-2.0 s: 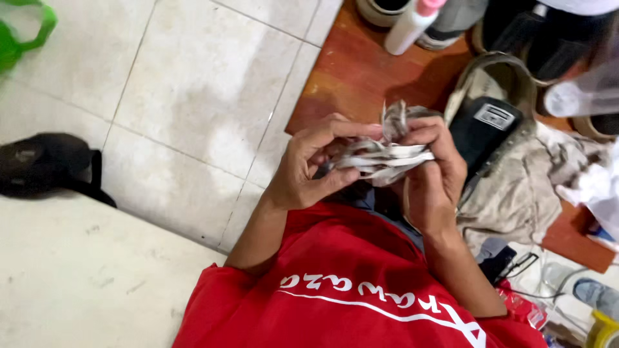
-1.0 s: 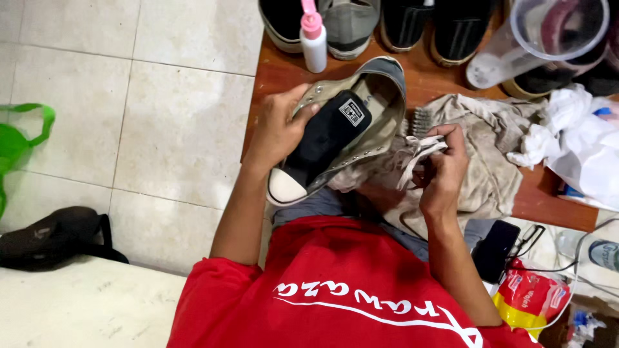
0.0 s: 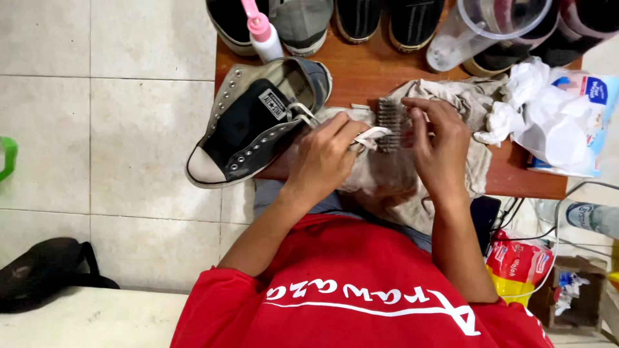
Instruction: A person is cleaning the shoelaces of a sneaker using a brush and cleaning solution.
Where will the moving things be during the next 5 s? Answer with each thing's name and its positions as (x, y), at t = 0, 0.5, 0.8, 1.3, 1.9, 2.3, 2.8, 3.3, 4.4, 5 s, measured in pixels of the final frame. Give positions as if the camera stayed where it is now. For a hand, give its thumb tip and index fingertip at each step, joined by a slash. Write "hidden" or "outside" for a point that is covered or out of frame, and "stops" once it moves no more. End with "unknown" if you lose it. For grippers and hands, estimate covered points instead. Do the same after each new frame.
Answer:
dirty white shoelaces: (366, 136) (428, 118) (427, 135) (405, 139) (373, 137) (398, 140) (382, 147) (391, 116) (365, 125) (412, 157)
left hand: (356, 145)/(374, 130) (434, 121)/(430, 97) (421, 132)/(433, 117) (414, 143)/(431, 121) (355, 110)/(363, 64) (380, 140)/(415, 103) (388, 123)/(417, 115) (366, 107)/(376, 80) (264, 102)/(264, 119) (406, 161)/(407, 115)
right hand: (415, 110)/(395, 103) (429, 136)/(449, 117) (449, 141)/(472, 111) (395, 155)/(407, 119) (439, 156)/(434, 127) (402, 157)/(389, 158) (382, 158)/(397, 113) (459, 114)/(438, 124) (517, 110)/(489, 139) (454, 123)/(438, 134)

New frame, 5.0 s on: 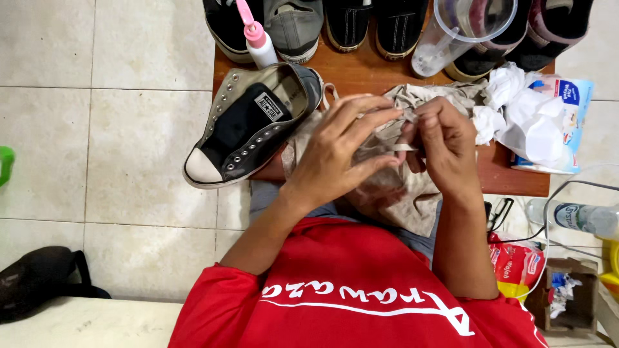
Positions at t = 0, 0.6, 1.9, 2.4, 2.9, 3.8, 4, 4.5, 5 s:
dirty white shoelaces: (399, 147) (371, 147) (358, 143) (366, 157) (366, 145) (370, 146) (374, 155) (361, 149) (370, 147)
left hand: (393, 151)/(392, 106) (366, 164)/(368, 134) (315, 146)/(318, 166) (354, 155)/(354, 162) (331, 131)/(338, 143) (367, 149)/(371, 135) (378, 146)/(382, 141) (353, 126)/(383, 140) (366, 153)/(378, 156)
right hand: (435, 112)/(422, 125) (392, 129)/(385, 136) (399, 131)/(394, 134) (376, 145)/(371, 133) (396, 155)/(401, 136) (382, 154)/(383, 136) (371, 167)/(378, 130) (350, 195)/(356, 144) (391, 151)/(370, 159)

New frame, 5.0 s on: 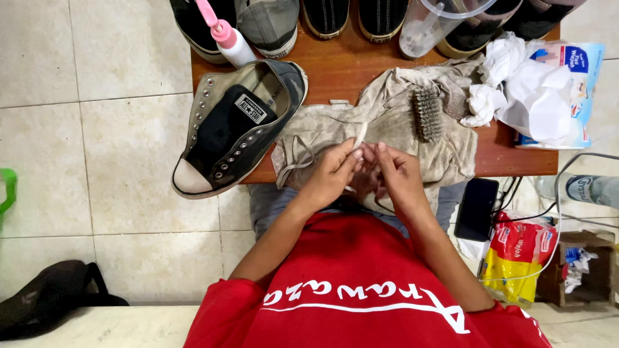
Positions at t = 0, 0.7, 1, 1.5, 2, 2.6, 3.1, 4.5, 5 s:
dirty white shoelaces: (360, 140) (363, 131) (362, 133) (361, 133) (366, 136) (349, 120) (379, 129) (405, 97) (364, 109)
left hand: (356, 147)/(369, 149) (355, 144)/(352, 155) (351, 152)/(361, 152) (364, 151)/(360, 135) (342, 159)/(341, 162) (345, 136)/(347, 115) (402, 131)/(416, 85) (381, 117)/(420, 63) (363, 134)/(390, 86)
right hand: (382, 143)/(362, 152) (362, 133)/(363, 130) (359, 136)/(359, 136) (363, 126)/(377, 127) (404, 107)/(421, 109) (393, 138)/(397, 127) (399, 171)/(387, 99) (353, 185)/(356, 117) (360, 138)/(359, 105)

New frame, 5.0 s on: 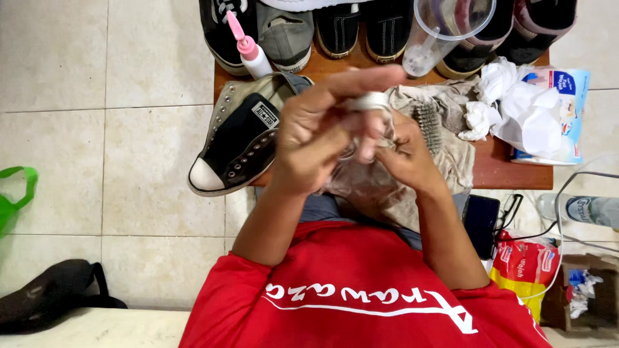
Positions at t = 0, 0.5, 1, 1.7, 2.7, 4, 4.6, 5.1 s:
dirty white shoelaces: (372, 111) (395, 129) (395, 133) (393, 148) (396, 142) (385, 146) (409, 129) (390, 149)
left hand: (372, 126)/(397, 84) (350, 143)/(357, 136) (377, 149)/(381, 141) (375, 154)/(373, 148) (389, 165)/(391, 156) (357, 188)/(363, 124) (391, 154)/(395, 146) (365, 156)/(366, 150)
right hand: (368, 143)/(368, 112) (407, 109)/(419, 144) (425, 98)/(404, 100) (412, 108)/(403, 98) (408, 96)/(419, 79) (432, 104)/(432, 94) (443, 105)/(435, 98) (398, 161)/(398, 132)

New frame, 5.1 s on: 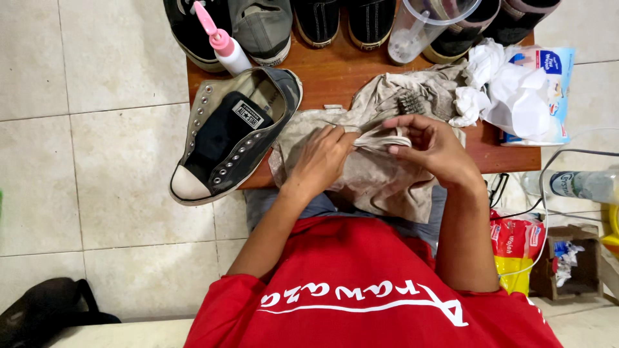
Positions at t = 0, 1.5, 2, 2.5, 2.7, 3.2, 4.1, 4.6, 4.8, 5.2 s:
dirty white shoelaces: (379, 140) (362, 138) (365, 141) (377, 139) (374, 138) (377, 141) (390, 132) stops
clear plastic cup: (429, 21) (429, 21) (429, 21) (429, 21) (429, 21) (429, 21) (437, 10) (437, 66) (431, 69) (431, 77)
clear toothbrush: (421, 22) (421, 22) (421, 22) (421, 22) (421, 22) (421, 22) (421, 22) (430, 62) (437, 62) (441, 71)
stained beige cloth: (372, 153) (375, 135) stops
left hand: (354, 149)/(355, 143) (346, 152)/(347, 125) (347, 160)/(350, 150) (347, 159)/(350, 146) (351, 162)/(350, 142) (342, 154)/(349, 140) (376, 112)/(368, 78) (404, 88)/(414, 83) (407, 88)/(413, 84) (406, 88)/(416, 92)
right hand: (388, 153)/(387, 122) (386, 151)/(382, 122) (390, 146)/(387, 130) (427, 121)/(427, 107) (444, 89)/(444, 74) (435, 23)/outside (435, 20)/(432, 16) (440, 69)/(428, 64) (452, 66)/(440, 63) (463, 72)/(452, 70)

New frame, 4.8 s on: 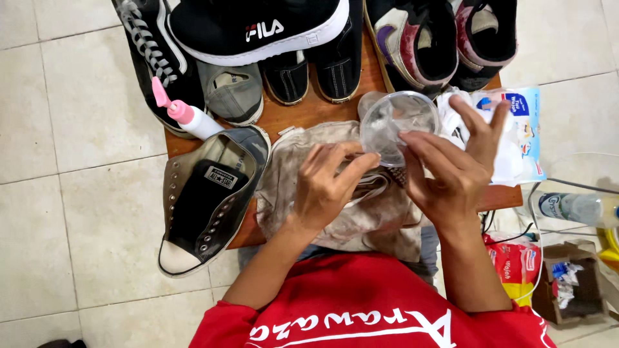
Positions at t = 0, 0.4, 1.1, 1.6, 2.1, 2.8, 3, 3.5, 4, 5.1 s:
dirty white shoelaces: (372, 186) (372, 186) (372, 186) (372, 186) (349, 191) stops
clear plastic cup: (398, 128) (400, 132) (398, 79) stops
clear toothbrush: (397, 135) (402, 141) (462, 132) (446, 130) (352, 220) (359, 215) (366, 211) (370, 210) (365, 209) (433, 131)
left hand: (372, 158)/(377, 156) (371, 160)/(380, 164) (375, 116)/(377, 98) (343, 164)/(334, 135) (317, 214)/(310, 197) (318, 211)/(316, 204) (318, 210)/(316, 204) (318, 209)/(314, 204) (328, 214)/(316, 192) (320, 204)/(320, 197)
right hand: (410, 138)/(399, 139) (423, 142)/(412, 142) (517, 156)/(524, 156) (479, 178)/(492, 172) (372, 250)/(387, 247) (372, 246)/(380, 243) (378, 241)/(386, 237) (373, 244)/(370, 237) (371, 240)/(367, 232) (446, 142)/(438, 122)

